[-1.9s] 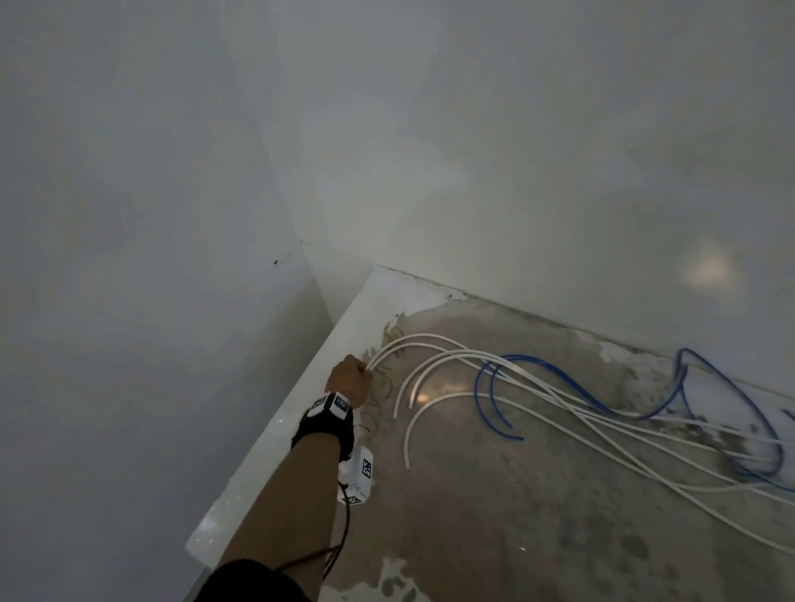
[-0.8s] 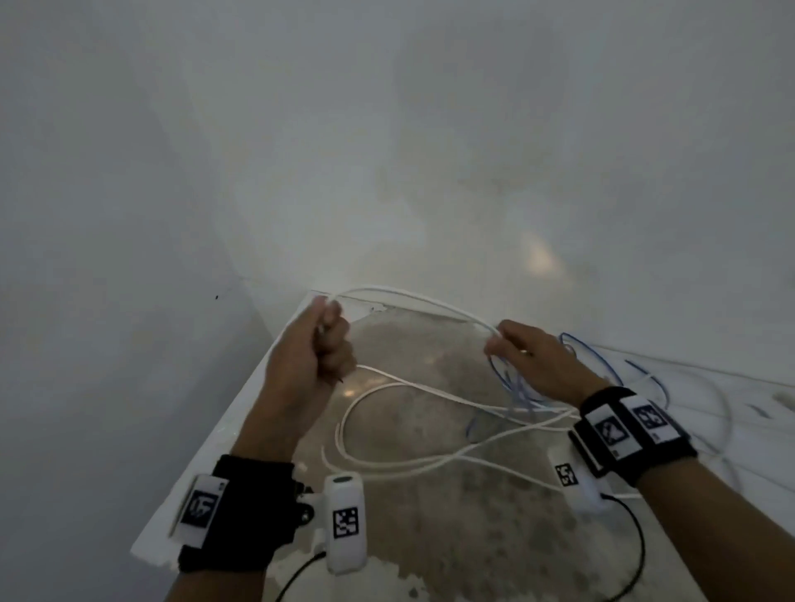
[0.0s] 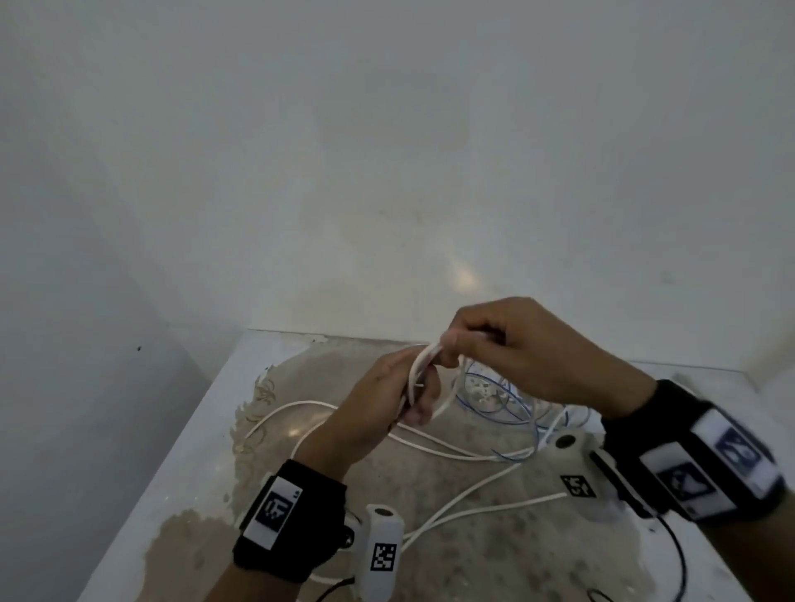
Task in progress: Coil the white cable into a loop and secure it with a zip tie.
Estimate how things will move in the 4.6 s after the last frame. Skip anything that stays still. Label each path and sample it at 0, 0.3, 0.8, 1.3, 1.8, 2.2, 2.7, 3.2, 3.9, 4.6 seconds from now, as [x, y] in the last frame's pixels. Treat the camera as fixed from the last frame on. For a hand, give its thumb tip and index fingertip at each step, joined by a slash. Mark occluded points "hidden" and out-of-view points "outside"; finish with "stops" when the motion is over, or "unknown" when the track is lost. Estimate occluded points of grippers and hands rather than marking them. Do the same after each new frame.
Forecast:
white cable with exposed wire tip: [435, 379] [469, 367] [527, 397] [521, 341] [517, 290] [486, 294] [538, 370] [568, 374] [415, 288] [606, 401]
left hand: [426, 350]/[452, 373] [452, 335]/[480, 348] [512, 355]/[520, 377] [491, 303]/[512, 325] [451, 296]/[468, 302] [440, 279]/[462, 280] [517, 325]/[541, 344] [530, 324]/[565, 336] [362, 260]/[379, 266] [589, 337]/[610, 365]
right hand: [444, 336]/[454, 367] [487, 313]/[475, 332] [563, 350]/[539, 384] [597, 354]/[579, 360] [689, 228]/[652, 254] [642, 342]/[624, 343] [563, 428]/[566, 447] [620, 345]/[594, 376] [670, 392]/[654, 395] [648, 326]/[632, 330]

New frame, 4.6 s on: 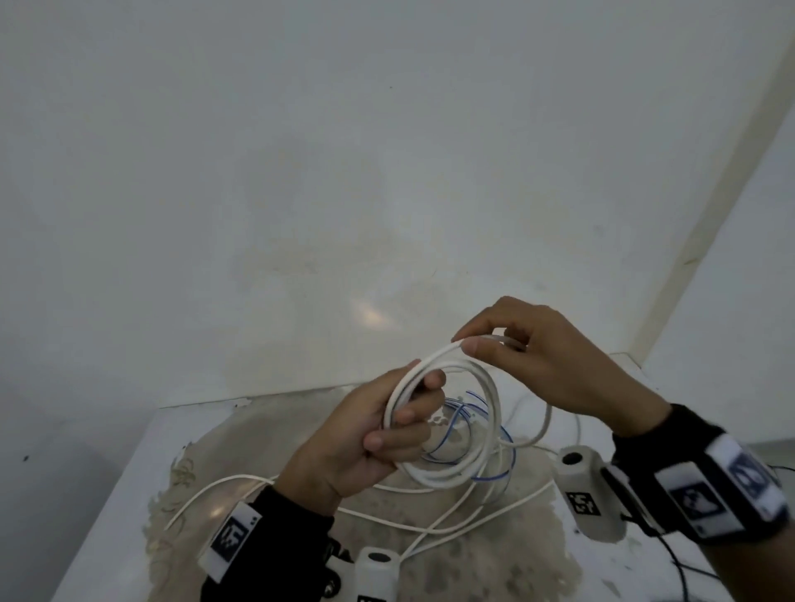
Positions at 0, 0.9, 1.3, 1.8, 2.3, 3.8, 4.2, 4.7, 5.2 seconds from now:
white cable with exposed wire tip: [443, 416] [454, 409] [275, 337] [433, 411] [475, 469] [385, 387] [474, 465] [445, 426] [426, 445]
left hand: [424, 361]/[435, 384] [416, 348]/[436, 378] [206, 318]/[227, 328] [401, 370]/[425, 396] [449, 405]/[465, 437] [340, 349]/[361, 362] [453, 402]/[472, 450] [410, 374]/[426, 397] [404, 384]/[421, 416]
right hand: [468, 343]/[459, 348] [467, 346]/[447, 356] [544, 405]/[522, 416] [457, 475]/[451, 495] [515, 363]/[508, 395] [486, 529]/[485, 548] [490, 406]/[499, 436] [524, 405]/[515, 442] [461, 588]/[436, 559]

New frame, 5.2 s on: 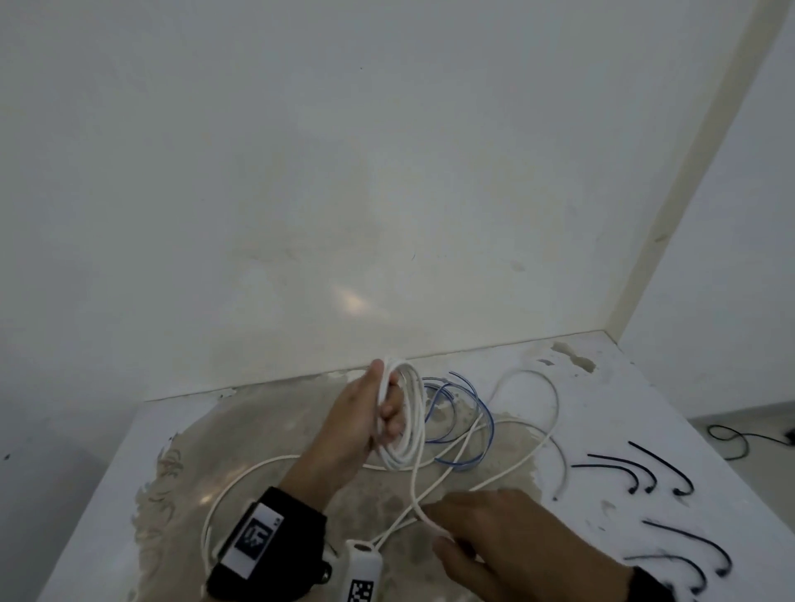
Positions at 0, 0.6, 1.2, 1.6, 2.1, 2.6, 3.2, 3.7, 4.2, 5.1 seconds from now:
white cable with exposed wire tip: [402, 418] [445, 445] [446, 460] [434, 479] [467, 499] [521, 496] [491, 445] [482, 439] [497, 454] [512, 476]
black zip tie: [676, 560] [676, 560] [676, 560] [676, 560] [676, 560] [685, 554] [679, 469] [614, 420] [595, 365] [659, 397]
left hand: [381, 362]/[397, 392] [417, 387]/[425, 415] [419, 394]/[437, 430] [400, 411]/[434, 436] [446, 426]/[457, 465] [495, 433]/[506, 467] [455, 397]/[474, 426] [448, 383]/[468, 417] [463, 391]/[494, 393] [494, 403]/[510, 395]
right hand: [435, 547]/[413, 525] [497, 400]/[479, 403] [515, 402]/[477, 396] [457, 424]/[432, 421] [482, 445]/[460, 445] outside [642, 510]/[663, 518] [529, 443]/[526, 449] [517, 413]/[513, 404] [526, 408]/[514, 400]

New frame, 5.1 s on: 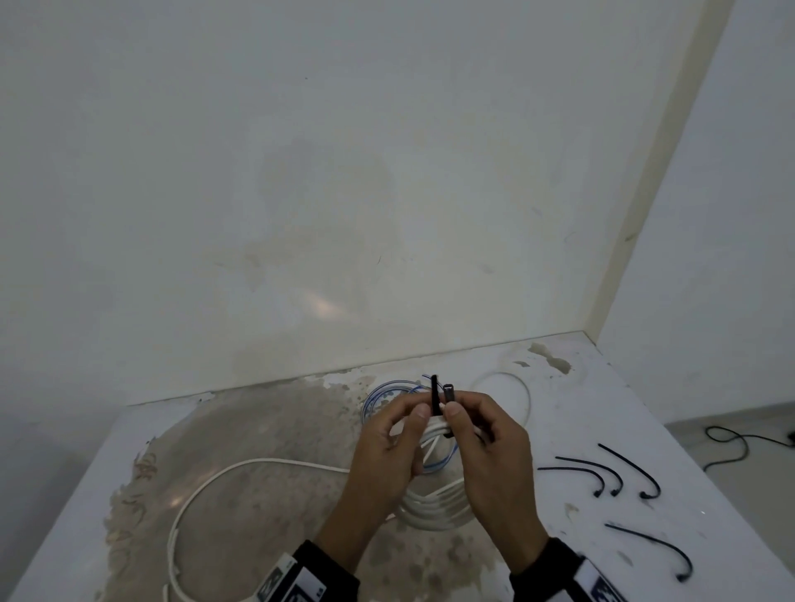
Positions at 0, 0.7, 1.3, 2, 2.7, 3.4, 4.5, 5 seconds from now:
white cable with exposed wire tip: [435, 478] [418, 491] [413, 495] [417, 504] [438, 517] [455, 529] [453, 497] [454, 555]
black zip tie: [440, 400] [428, 413] [433, 431] [438, 442] [443, 453] [463, 440] [493, 437] [510, 501]
left hand: [422, 406]/[439, 398] [411, 418]/[423, 412] [412, 432]/[424, 431] [418, 441]/[432, 439] [430, 437]/[444, 436] [456, 439]/[455, 455] [434, 465]/[443, 471] [461, 484]/[464, 518]
right hand: [453, 410]/[443, 403] [450, 422]/[434, 423] [446, 419]/[433, 445] [444, 428]/[441, 431] [451, 428]/[445, 427] [472, 392]/[470, 393] [512, 412]/[510, 424] [484, 526]/[489, 515]

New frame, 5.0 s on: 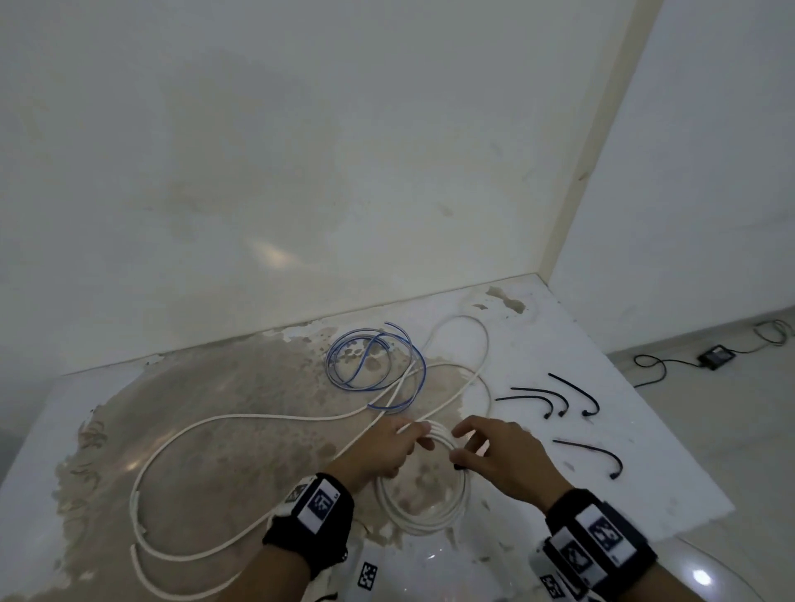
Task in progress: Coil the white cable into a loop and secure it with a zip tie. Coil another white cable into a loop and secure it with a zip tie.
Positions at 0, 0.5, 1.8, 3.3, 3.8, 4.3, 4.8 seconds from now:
white cable with exposed wire tip: [422, 478] [454, 488] [448, 477] stops
white cable: [348, 447] [348, 447] [262, 494] [171, 368] [208, 332] [206, 343] [242, 352]
black zip tie: [473, 424] [482, 468] hidden hidden hidden [480, 489] [480, 489]
left hand: [427, 417]/[430, 446] [397, 461]/[404, 459] [253, 583]/[235, 577] [66, 336]/[91, 319] [258, 300]/[290, 314] [209, 289]/[241, 289] [270, 303]/[310, 315]
right hand: [449, 451]/[454, 441] [472, 470]/[480, 464] [475, 479]/[483, 467] [338, 387]/[340, 404] [290, 318]/[283, 329] [312, 353]/[317, 364] [301, 285]/[297, 291]

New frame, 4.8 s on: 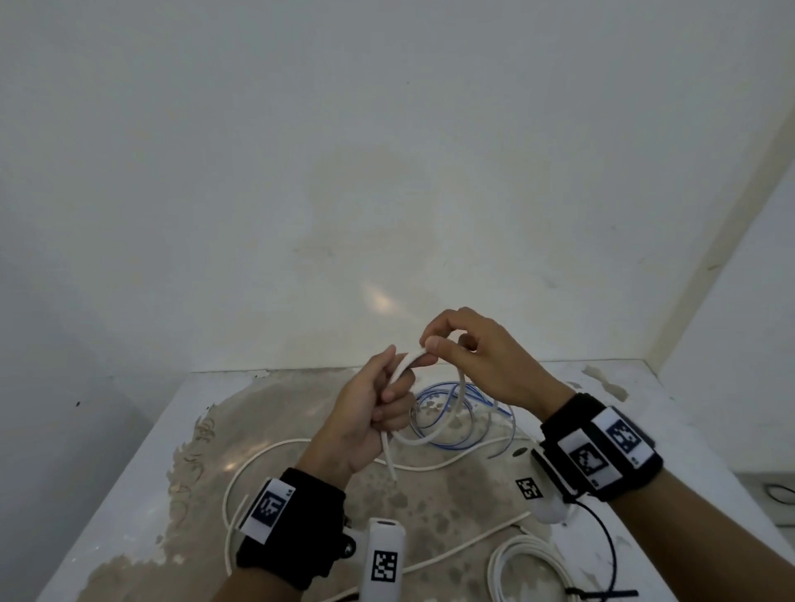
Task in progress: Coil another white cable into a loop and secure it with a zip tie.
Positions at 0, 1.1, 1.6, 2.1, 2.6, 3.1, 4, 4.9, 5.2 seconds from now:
white cable: [425, 397] [346, 336] [429, 362] [446, 360] [444, 355] [436, 350] [320, 313] [420, 363] [418, 350]
left hand: [399, 350]/[432, 367] [308, 312]/[323, 313] [414, 319]/[435, 348] [408, 327]/[414, 346] [401, 328]/[428, 328] [396, 309]/[419, 321] [264, 277]/[282, 294] [380, 306]/[397, 334] [368, 315]/[386, 338]
right hand: [429, 339]/[425, 344] [456, 355]/[462, 379] [416, 340]/[421, 344] [452, 309]/[463, 345] [435, 302]/[440, 318] [432, 296]/[435, 310] [427, 390]/[431, 407] [444, 314]/[444, 352] [447, 310]/[437, 340]

